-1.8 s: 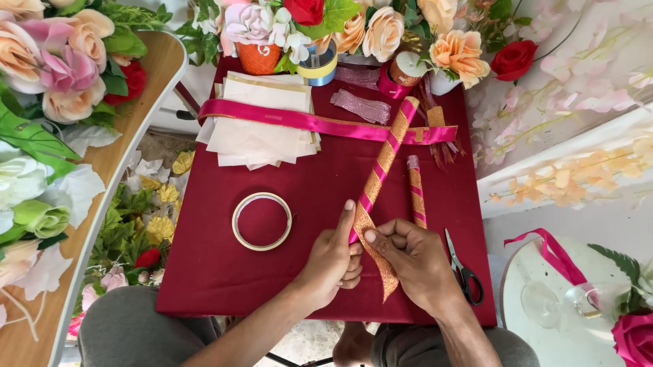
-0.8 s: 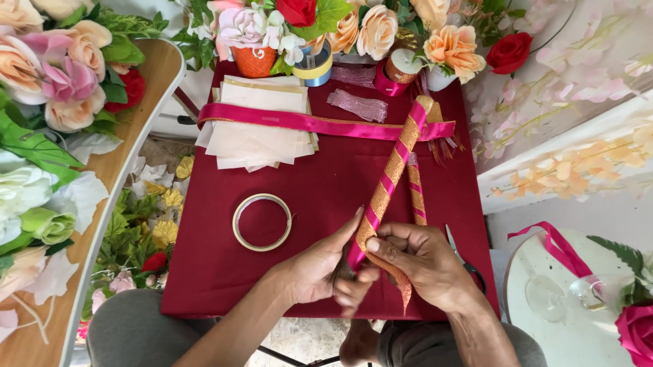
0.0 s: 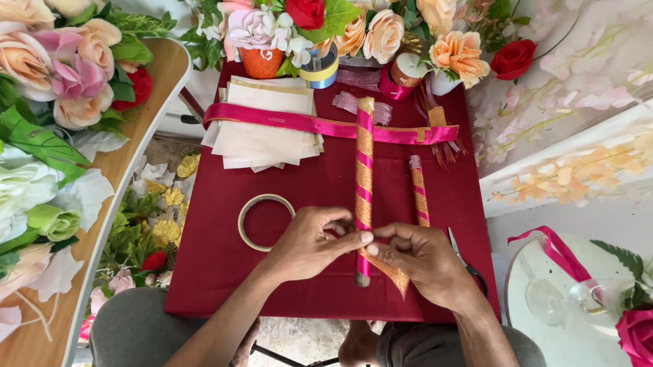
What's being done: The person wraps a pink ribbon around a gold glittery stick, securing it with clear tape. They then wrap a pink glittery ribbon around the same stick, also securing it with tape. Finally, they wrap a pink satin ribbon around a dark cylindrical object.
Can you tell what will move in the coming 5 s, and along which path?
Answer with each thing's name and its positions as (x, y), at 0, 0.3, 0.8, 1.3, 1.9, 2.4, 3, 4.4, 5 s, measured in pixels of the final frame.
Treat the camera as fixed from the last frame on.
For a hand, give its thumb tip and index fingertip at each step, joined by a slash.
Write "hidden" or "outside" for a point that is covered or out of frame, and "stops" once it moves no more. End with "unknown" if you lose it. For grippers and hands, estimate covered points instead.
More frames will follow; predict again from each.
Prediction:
gold and pink ribbon-wrapped stick: (364, 192) (308, 161) (309, 173) (320, 186) (323, 196) (314, 206) (315, 210) (313, 216) (313, 220)
gold glitter ribbon: (390, 270) (358, 203) (373, 209) (397, 213) (406, 211) (396, 214) (403, 213) (401, 227) (398, 230)
left hand: (370, 242)/(360, 245) (338, 199)/(341, 198) (348, 209)/(352, 211) (361, 221)/(361, 232) (369, 225)/(377, 218) (353, 212)/(336, 242) (356, 215)/(358, 223) (356, 221)/(361, 229) (353, 226)/(358, 228)
right hand: (370, 252)/(359, 241) (398, 224)/(399, 228) (387, 220)/(384, 244) (394, 211)/(408, 245) (395, 213)/(388, 219) (387, 216)/(403, 252) (388, 218)/(403, 250) (387, 226)/(384, 222) (385, 230)/(378, 232)

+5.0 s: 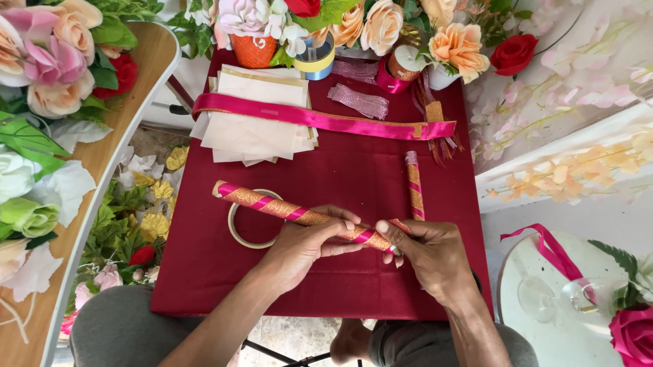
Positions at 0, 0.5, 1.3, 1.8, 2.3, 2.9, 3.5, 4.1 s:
gold and pink ribbon-wrapped stick: (306, 217) (302, 220) (295, 220) (292, 223) (299, 217) (287, 220) stops
gold glitter ribbon: (394, 228) (389, 230) (382, 232) (382, 232) (380, 227) (377, 227) hidden hidden
left hand: (348, 224)/(353, 226) (370, 237)/(372, 234) (363, 243)/(361, 226) (363, 252)/(361, 224) (361, 219)/(361, 222) (354, 231)/(358, 219) (368, 243)/(357, 226) (366, 248)/(358, 229)
right hand: (380, 228)/(373, 230) (376, 230)/(370, 242) (386, 224)/(382, 225) (384, 228)/(377, 224) (383, 226)/(379, 218) (376, 232)/(373, 221) (378, 238)/(376, 229) (380, 234)/(376, 232)

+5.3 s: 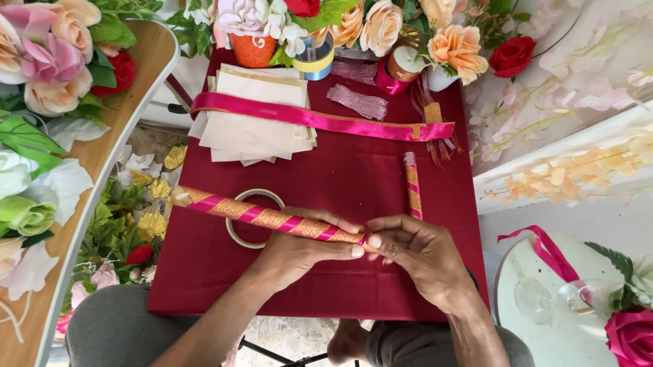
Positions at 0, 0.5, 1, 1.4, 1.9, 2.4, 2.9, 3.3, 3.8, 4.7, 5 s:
gold and pink ribbon-wrapped stick: (276, 220) (286, 223) (279, 225) (261, 228) (298, 246) (277, 239) (284, 242) (280, 239) stops
left hand: (358, 255)/(357, 230) (363, 242)/(365, 227) (359, 245)/(354, 232) (351, 253)/(351, 237) (346, 269)/(346, 252) (366, 282)/(365, 262) (373, 277)/(371, 259) (375, 265)/(370, 252) (376, 263)/(369, 248) stops
right hand: (372, 245)/(366, 228) (374, 247)/(374, 232) (397, 235)/(382, 210) outside outside outside (460, 338)/(458, 326) (396, 278)/(397, 272) (398, 279)/(395, 273) (392, 275)/(390, 270) (390, 271)/(391, 267)

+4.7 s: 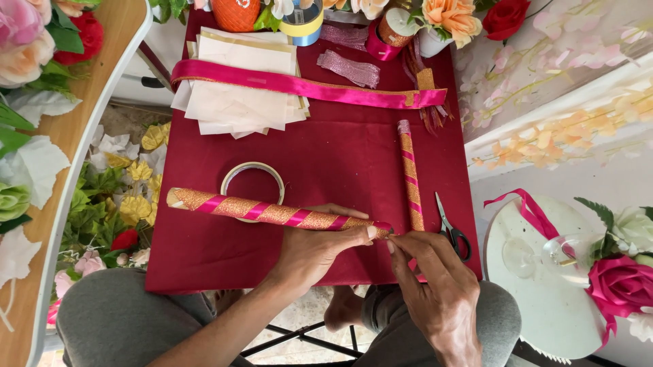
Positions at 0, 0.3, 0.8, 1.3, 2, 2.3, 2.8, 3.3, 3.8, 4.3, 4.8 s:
gold and pink ribbon-wrapped stick: (280, 214) (278, 215) (279, 216) (280, 222) (293, 278) (329, 282) (306, 242) (300, 237) (301, 239) (287, 244) (287, 246)
pink glitter ribbon strip: (348, 67) (348, 67) (348, 67) (348, 67) (348, 67) (348, 67) (348, 67) (344, 63) (358, 69) (353, 156) (357, 159)
pink glitter ribbon strip: hidden hidden hidden hidden hidden hidden hidden hidden (357, 69) (352, 156) (358, 161)
left hand: (374, 233)/(368, 219) (373, 232)/(367, 218) (374, 236)/(369, 222) (371, 250)/(372, 228) (363, 233)/(373, 226) (374, 227)/(395, 257) (335, 176)/(348, 199) (327, 167)/(343, 192) (329, 171)/(342, 193) (316, 163)/(336, 183) (318, 164)/(336, 185)
right hand: (393, 245)/(393, 240) (391, 241)/(392, 237) (389, 249)/(405, 225) (398, 245)/(389, 236) (414, 243)/(403, 216) (399, 231)/(376, 213) (349, 71)/(351, 60) (347, 65)/(352, 66) (355, 67)/(358, 64) (352, 151)/(347, 143) (354, 160)/(357, 152)

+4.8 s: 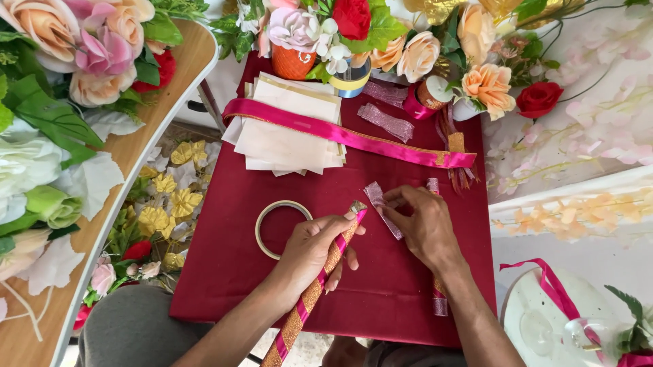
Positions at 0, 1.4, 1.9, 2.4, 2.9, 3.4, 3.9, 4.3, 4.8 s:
gold and pink ribbon-wrapped stick: (312, 291) (325, 313) (321, 303) (333, 299) (333, 294) (331, 297) (334, 285) (343, 297) (348, 305)
pink glitter ribbon strip: (384, 209) (392, 254) (399, 268) (397, 268) (395, 269) (394, 270) (390, 272) (386, 298) (391, 306)
left hand: (353, 214)/(366, 235) (377, 242)/(383, 275) (385, 252)/(380, 279) (386, 256)/(369, 286) (390, 264)/(374, 283) (388, 263)/(367, 284) (387, 277)/(389, 288) (377, 304)/(356, 329) (383, 312)/(358, 336)
right hand: (381, 210)/(385, 202) (397, 260)/(392, 251) (402, 266)/(397, 266) (395, 262)/(399, 276) (393, 262)/(399, 274) (391, 262)/(397, 273) (504, 357)/(492, 355) outside outside

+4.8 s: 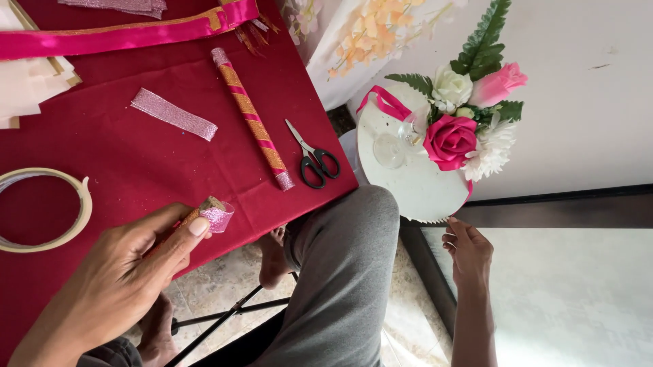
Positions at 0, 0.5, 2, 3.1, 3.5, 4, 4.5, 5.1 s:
gold and pink ribbon-wrapped stick: (158, 245) (124, 293) (126, 294) (109, 280) (109, 281) (133, 267) (165, 249) (150, 247)
pink glitter ribbon strip: (216, 216) (234, 225) (233, 223) (167, 164) (173, 165) (202, 170) (206, 173) (199, 173)
left hand: (204, 227)/(197, 265) (222, 232)/(240, 223) (222, 234)/(212, 235) (120, 158)/(162, 195) (129, 161)/(171, 200) (187, 181)/(169, 225) (202, 197)/(193, 181) (178, 180)/(190, 213)
right hand: (450, 220)/(449, 223) (429, 211)/(423, 214) (221, 229)/(202, 187) (159, 162)/(175, 177) (169, 165)/(182, 175) (192, 163)/(186, 167) (192, 166)/(190, 170) (187, 165)/(190, 171)

